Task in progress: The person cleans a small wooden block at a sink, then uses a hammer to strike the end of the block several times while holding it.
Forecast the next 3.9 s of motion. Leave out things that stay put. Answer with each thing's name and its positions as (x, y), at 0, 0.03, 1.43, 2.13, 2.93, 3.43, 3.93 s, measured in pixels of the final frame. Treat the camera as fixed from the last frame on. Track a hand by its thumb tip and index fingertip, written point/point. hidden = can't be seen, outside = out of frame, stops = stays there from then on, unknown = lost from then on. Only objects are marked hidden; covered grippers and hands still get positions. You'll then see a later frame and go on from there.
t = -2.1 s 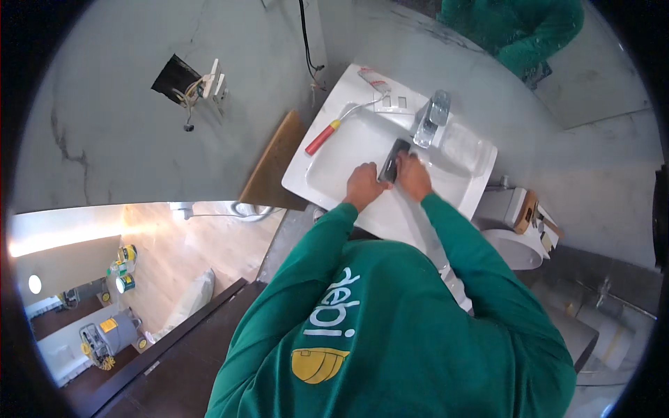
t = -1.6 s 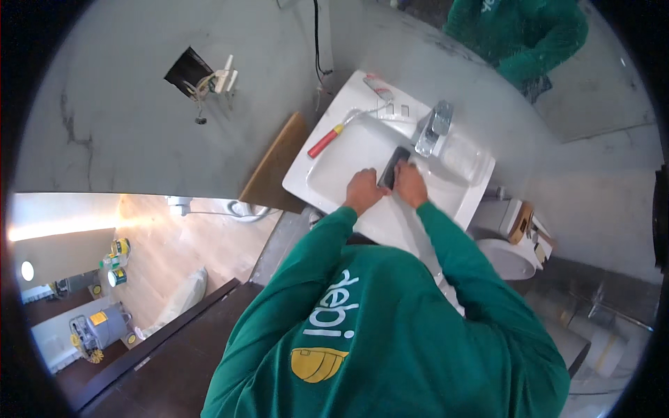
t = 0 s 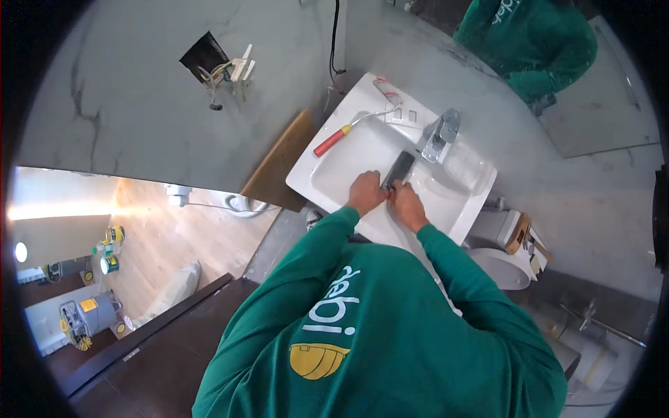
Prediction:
long dark steel plane blade: (392, 190) (394, 187) (408, 178) (410, 174) (407, 177) (408, 174) (408, 171)
right hand: (395, 183)/(398, 180) (397, 179)/(401, 176) (406, 181)/(408, 173) (412, 187)/(410, 169) (409, 192)/(403, 173) (409, 199)/(400, 178) (409, 186)/(404, 167)

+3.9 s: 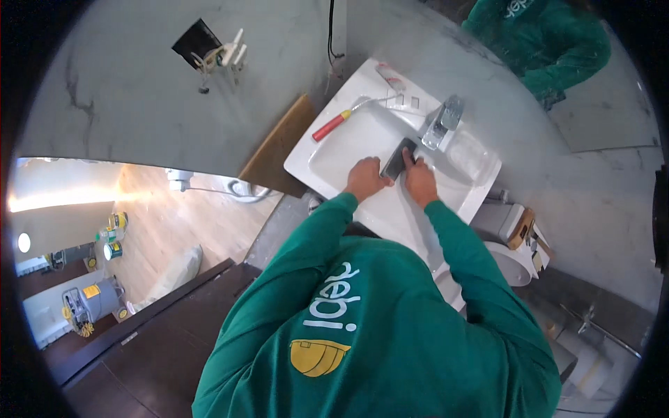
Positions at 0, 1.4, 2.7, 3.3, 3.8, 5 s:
long dark steel plane blade: (409, 160) (408, 160) (399, 184) (399, 193) (389, 184) (393, 187)
left hand: (392, 186)/(376, 172) (392, 184)/(376, 172) (384, 177)/(374, 171) (391, 168)/(396, 178) (389, 155)/(383, 143) (393, 162)/(384, 137)
right hand: (409, 176)/(405, 156) (410, 176)/(405, 155) (404, 184)/(395, 179) (410, 188)/(395, 184) (395, 181)/(389, 181) (399, 182)/(395, 185)

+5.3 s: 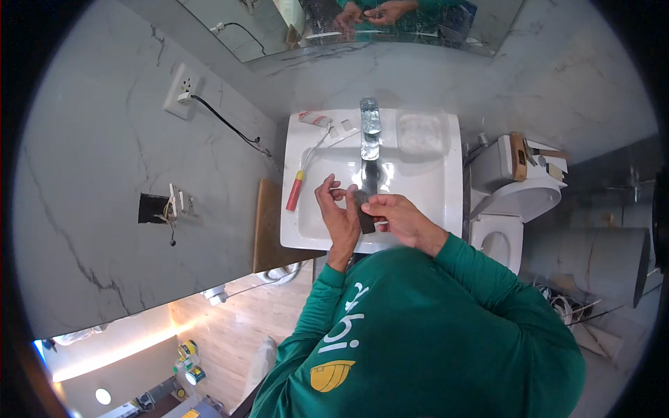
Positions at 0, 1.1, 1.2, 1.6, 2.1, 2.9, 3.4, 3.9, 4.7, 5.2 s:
long dark steel plane blade: (365, 212) (367, 211) (369, 210) (365, 214) (366, 215) (376, 207) (376, 207) (373, 210) (378, 206) (376, 172)
left hand: (353, 189)/(332, 175) (353, 188)/(330, 176) (352, 188)/(329, 176) (357, 190)/(334, 175) (358, 193)/(336, 174) (359, 190)/(336, 175) (359, 190)/(336, 175) (360, 192)/(338, 176) (359, 194)/(339, 180) (378, 202)/(360, 189)
right hand: (365, 206)/(365, 209) (367, 203)/(368, 206) (368, 201)/(368, 205) (365, 207)/(362, 210) (366, 208)/(365, 211) (375, 197)/(374, 200) (376, 196)/(375, 199) (374, 199)/(373, 204) (380, 195)/(376, 198) (380, 176)/(379, 168)

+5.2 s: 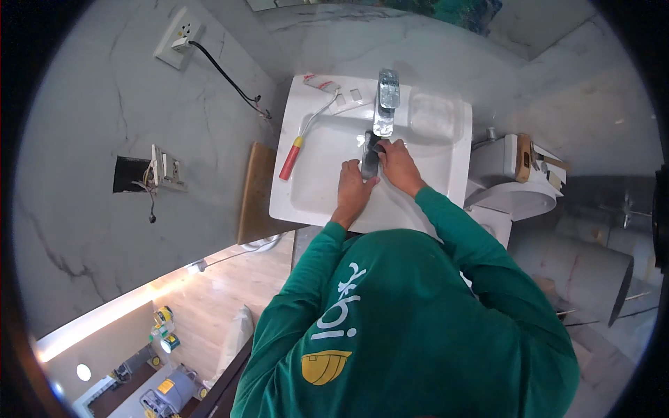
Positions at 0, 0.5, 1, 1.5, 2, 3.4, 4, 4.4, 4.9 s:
wooden hand plane body: (524, 158) (524, 158) (524, 158) (524, 158) (524, 158) (519, 162) (459, 188) (428, 208) (385, 212)
long dark steel plane blade: (379, 148) (377, 172) (383, 153) (383, 158) (374, 175) hidden hidden hidden hidden
small metal chip breaker: hidden hidden hidden hidden hidden (520, 167) (462, 199) (437, 216) (452, 202)
left hand: (377, 180)/(360, 163) (377, 181)/(362, 170) (379, 180)/(363, 170) (381, 179)/(363, 168) (365, 173)/(362, 172) (482, 197)/(468, 186) (455, 184)/(459, 185) (424, 200)/(428, 203) (372, 206)/(383, 202)
right hand: (383, 154)/(383, 145) (380, 170)/(380, 163) (383, 161)/(382, 154) (383, 161)/(382, 153) (380, 182)/(386, 170) (516, 178)/(522, 178) (463, 218)/(476, 203) (447, 235)/(440, 218) (459, 212)/(453, 204)

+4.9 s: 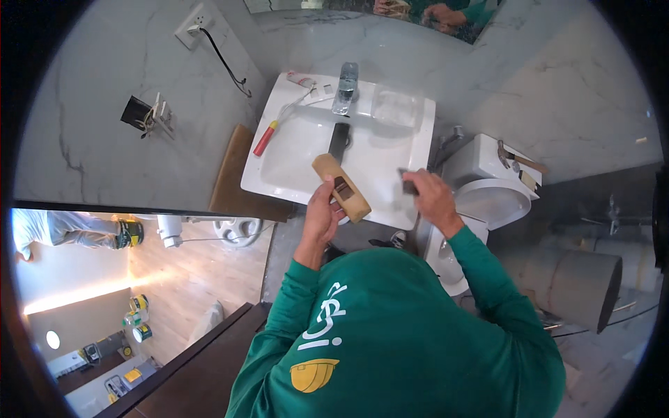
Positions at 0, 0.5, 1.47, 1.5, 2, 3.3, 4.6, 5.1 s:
wooden hand plane body: (342, 188) (345, 189) (350, 184) (350, 184) (352, 191) (354, 192) (358, 192) (356, 187)
long dark steel plane blade: hidden hidden (381, 201) (380, 201) (370, 206) (368, 205) (368, 197) (354, 185)
left hand: (328, 178)/(341, 180) (331, 180)/(344, 182) (342, 183)/(351, 180) (342, 184)/(351, 181) (347, 192)/(351, 189) (351, 195)/(356, 193) (346, 187)/(357, 188) (335, 180)/(351, 179)
right hand: (413, 189)/(406, 180) (419, 189)/(421, 178) (385, 211)/(392, 193) (383, 213)/(390, 194) (376, 221)/(383, 206) (369, 219)/(379, 207) (375, 210)/(386, 190) (421, 180)/(429, 169)

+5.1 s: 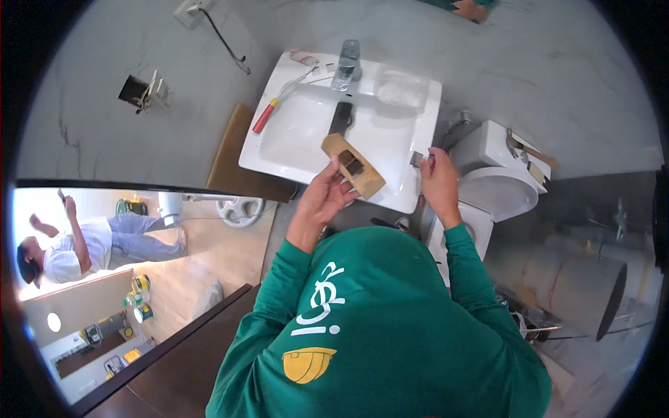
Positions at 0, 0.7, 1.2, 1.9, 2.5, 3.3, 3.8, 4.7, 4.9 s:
wooden hand plane body: (353, 166) (351, 163) (346, 158) (355, 160) (356, 170) (311, 187) (285, 207) (362, 183) (361, 178)
long dark steel plane blade: (351, 163) (358, 167) (359, 164) (368, 177) (371, 189) (316, 197) (291, 217) (367, 199) (363, 196)
small metal chip breaker: (417, 160) (417, 158) (369, 173) (365, 174) (366, 181) (314, 193) (286, 211) (360, 195) (357, 190)
left hand: (331, 158)/(349, 158) (336, 156)/(350, 155) (343, 158)/(349, 156) (352, 163)/(355, 161) (349, 168)/(357, 167) (316, 202)/(314, 183) (289, 218)/(291, 201) (358, 192)/(364, 180) (346, 184)/(365, 171)
right hand: (423, 161)/(431, 151) (410, 160)/(425, 154) (370, 180)/(378, 166) (368, 184)/(373, 174) (374, 181)/(380, 173) (341, 207)/(340, 198) (359, 201)/(361, 194) (519, 149)/(517, 142) (522, 144)/(519, 135)

